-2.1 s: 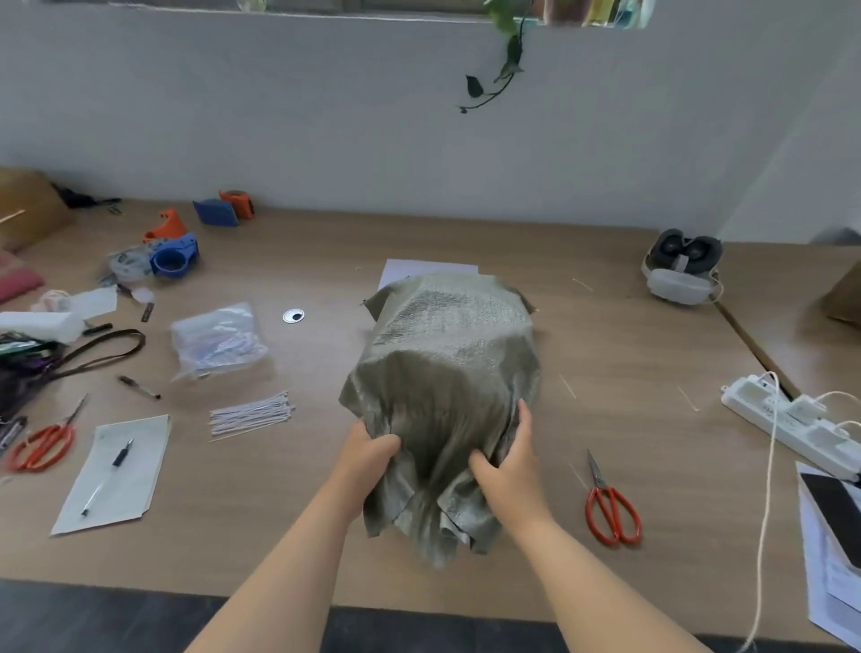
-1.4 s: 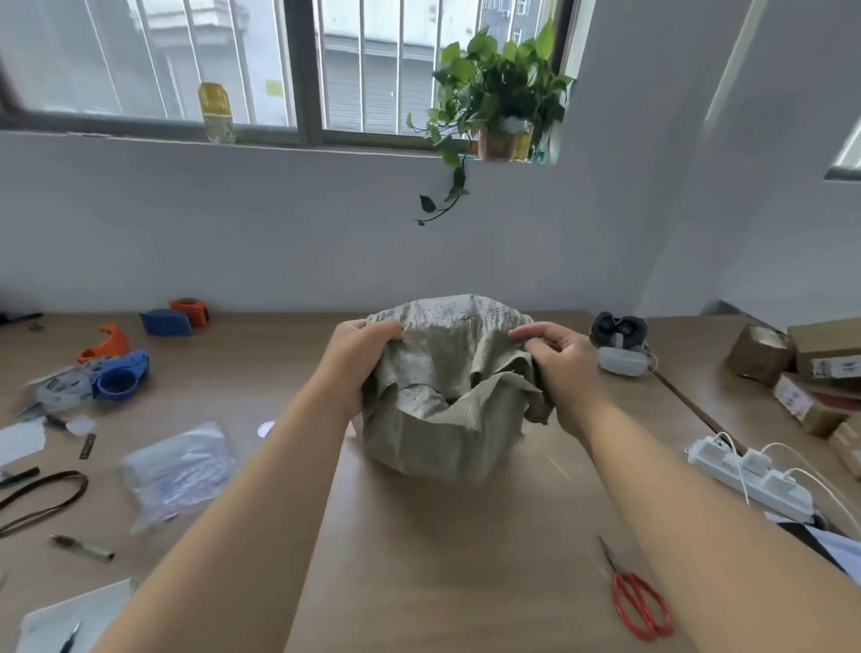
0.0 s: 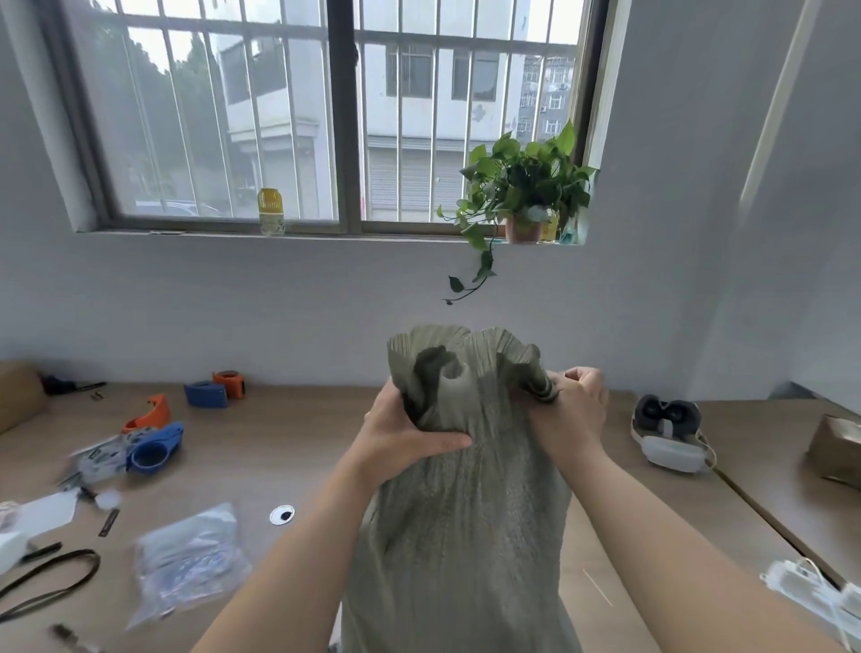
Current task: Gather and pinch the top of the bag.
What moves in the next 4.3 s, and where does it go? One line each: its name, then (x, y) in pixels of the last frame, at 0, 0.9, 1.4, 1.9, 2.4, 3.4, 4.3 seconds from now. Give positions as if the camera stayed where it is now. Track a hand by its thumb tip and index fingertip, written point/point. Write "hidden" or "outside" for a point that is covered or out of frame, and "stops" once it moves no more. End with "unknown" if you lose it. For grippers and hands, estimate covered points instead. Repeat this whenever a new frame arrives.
gray-green woven sack: (464, 505) (468, 510) (472, 518) (472, 528) (467, 531) (469, 559) (417, 558)
left hand: (469, 442)/(439, 378) (463, 394)/(475, 403) (476, 385)/(488, 391) (477, 400)/(498, 386) (508, 471)/(481, 400) (478, 450)/(485, 426) (277, 561)/(286, 555)
right hand: (520, 388)/(529, 413) (480, 370)/(474, 376) (461, 376)/(450, 387) (434, 389)/(433, 383) (444, 364)/(442, 389) (431, 422)/(425, 421) (408, 411)/(429, 433)

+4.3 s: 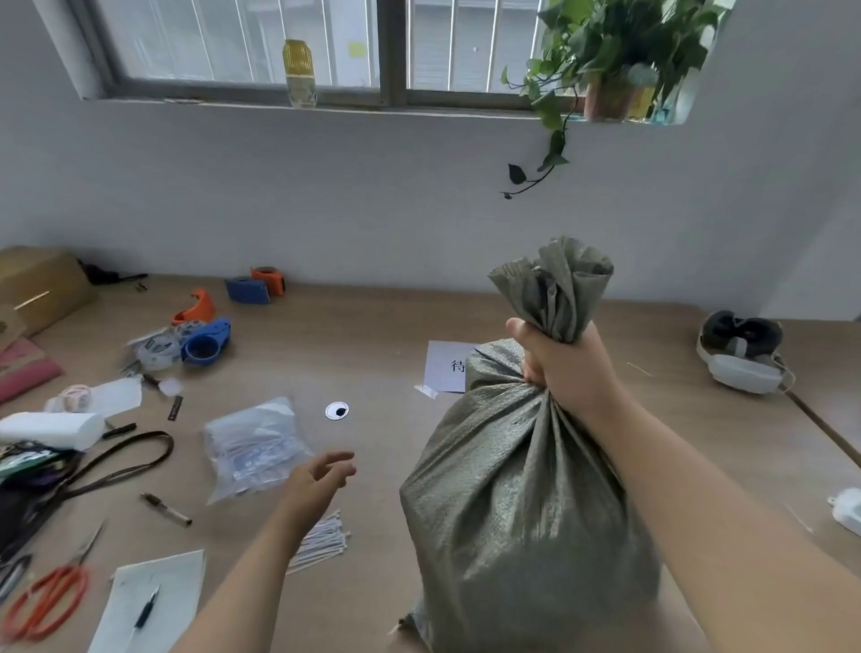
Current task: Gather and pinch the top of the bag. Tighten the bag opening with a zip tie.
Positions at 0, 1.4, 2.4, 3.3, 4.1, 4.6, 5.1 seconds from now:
gray-green woven sack: (527, 491) (506, 470) (517, 503) (528, 475) (547, 480) (564, 481) (561, 475)
white zip tie: hidden hidden (345, 415) (520, 365) hidden hidden (560, 364)
left hand: (350, 467)/(357, 461) (325, 531)/(325, 530) (342, 419)/(346, 420) (513, 372)/(521, 371) (566, 395)/(590, 380) (568, 368)/(571, 371) (553, 361)/(552, 357)
right hand: (512, 325)/(541, 353) (511, 335)/(543, 373) (496, 346)/(528, 372) (533, 317)/(553, 342) (544, 309)/(527, 317) (562, 372)/(534, 334) (561, 372)/(557, 372)

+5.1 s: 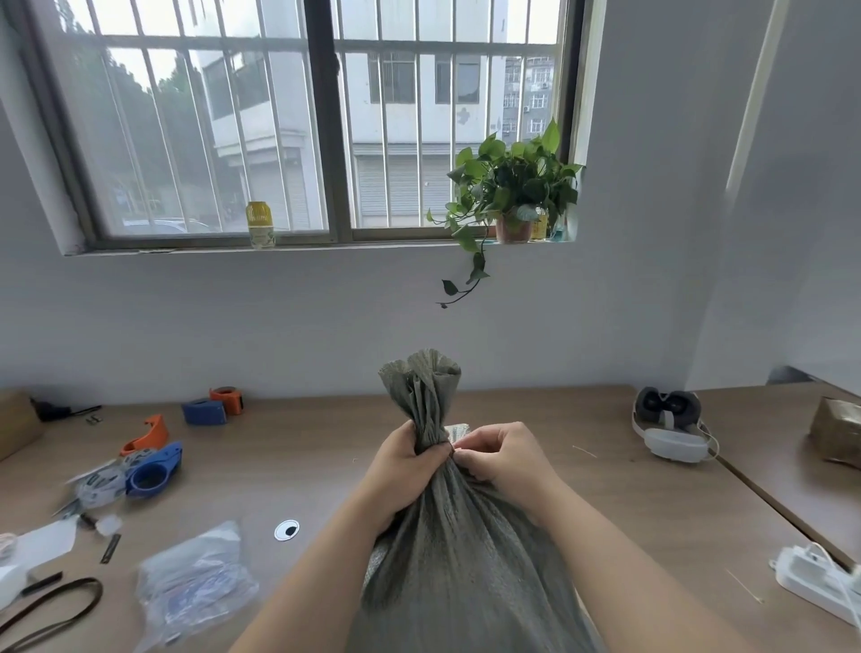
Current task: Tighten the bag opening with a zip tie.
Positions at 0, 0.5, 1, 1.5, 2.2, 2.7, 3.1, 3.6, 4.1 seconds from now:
gray-green woven sack: (460, 552) (456, 554) (454, 553) (449, 553) (442, 556) (442, 563) (440, 555) (444, 553) (449, 554)
white zip tie: (452, 448) (452, 443) (452, 460) (451, 464) (440, 470) (431, 481) (447, 466) (449, 465) (454, 464)
left hand: (446, 446)/(446, 442) (441, 444)/(441, 449) (441, 452)/(434, 442) (440, 461)/(435, 442) (439, 465)/(440, 451) (433, 462)/(443, 454) (435, 462)/(437, 451) (453, 480)/(448, 462) (433, 470)/(448, 456)
right hand: (452, 455)/(451, 456) (462, 443)/(463, 447) (464, 466)/(470, 471) (460, 464)/(465, 467) (461, 471)/(467, 472) (415, 515)/(439, 476) (436, 468)/(441, 474) (450, 468)/(457, 474) (468, 473)/(460, 456)

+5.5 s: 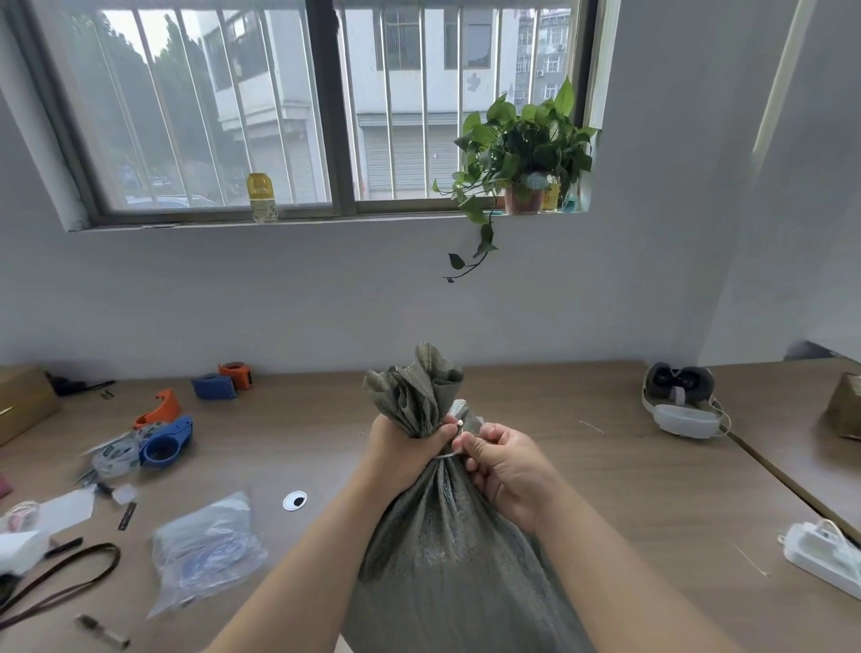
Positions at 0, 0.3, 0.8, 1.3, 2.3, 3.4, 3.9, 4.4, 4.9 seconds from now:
left hand: (448, 428)/(450, 425) (448, 426)/(447, 426) (449, 428)/(450, 425) (448, 427)/(450, 424) (446, 431)/(449, 429) (452, 425)/(446, 424) (448, 432)/(446, 433) (452, 464)/(444, 449) (449, 452)/(441, 446)
right hand: (458, 438)/(483, 434) (458, 440)/(484, 435) (457, 440)/(485, 434) (457, 439)/(486, 431) (456, 440)/(483, 434) (449, 437)/(449, 443) (461, 422)/(458, 427) (478, 420)/(473, 425) (459, 444)/(453, 442)

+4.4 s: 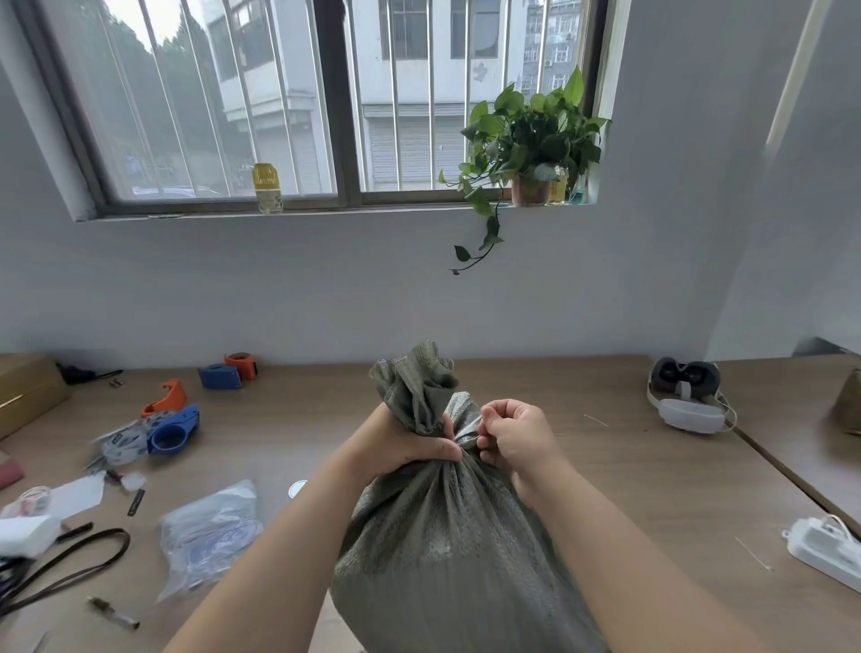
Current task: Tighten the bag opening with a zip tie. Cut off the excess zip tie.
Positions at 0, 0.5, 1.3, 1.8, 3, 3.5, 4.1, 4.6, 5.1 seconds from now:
gray-green woven sack: (451, 539) (454, 537) (455, 534) (457, 537) (467, 535) (472, 535) hidden hidden hidden
white zip tie: (467, 431) (459, 435) (465, 436) (459, 434) (472, 432) (493, 402) stops
left hand: (459, 454)/(451, 439) (456, 442)/(448, 436) (457, 438)/(454, 427) (444, 443)/(450, 438) (459, 439)/(455, 431) (469, 435)/(466, 426) unknown
right hand: (485, 411)/(480, 415) (466, 434)/(460, 432) (477, 426)/(458, 429) (466, 440)/(495, 446) (480, 429)/(511, 444) (585, 487)/(591, 509) unknown

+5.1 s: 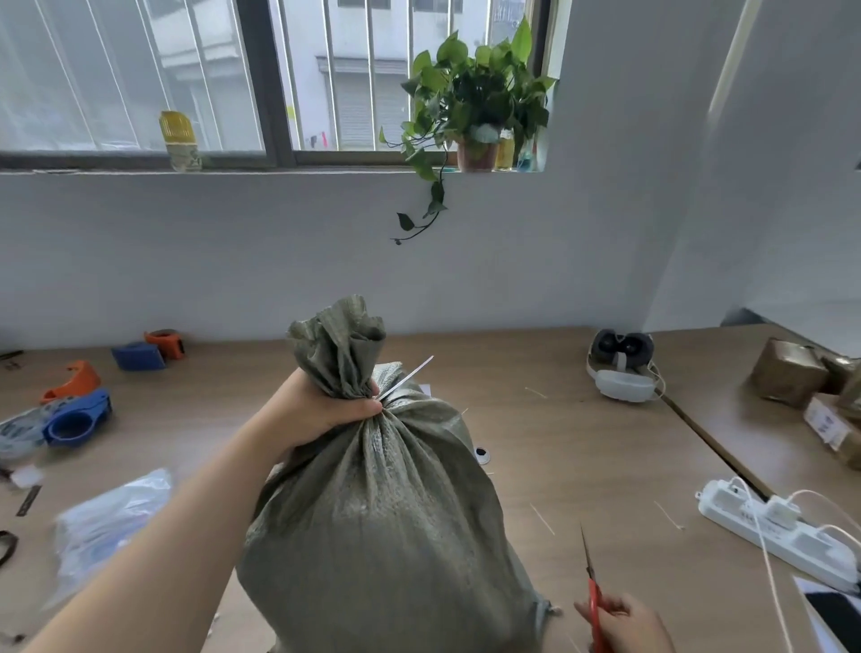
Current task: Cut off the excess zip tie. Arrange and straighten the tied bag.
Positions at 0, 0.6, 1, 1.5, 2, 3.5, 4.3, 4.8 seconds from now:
red-handled scissors: hidden (439, 473) (377, 455) (371, 454) (380, 458) (581, 651) outside outside

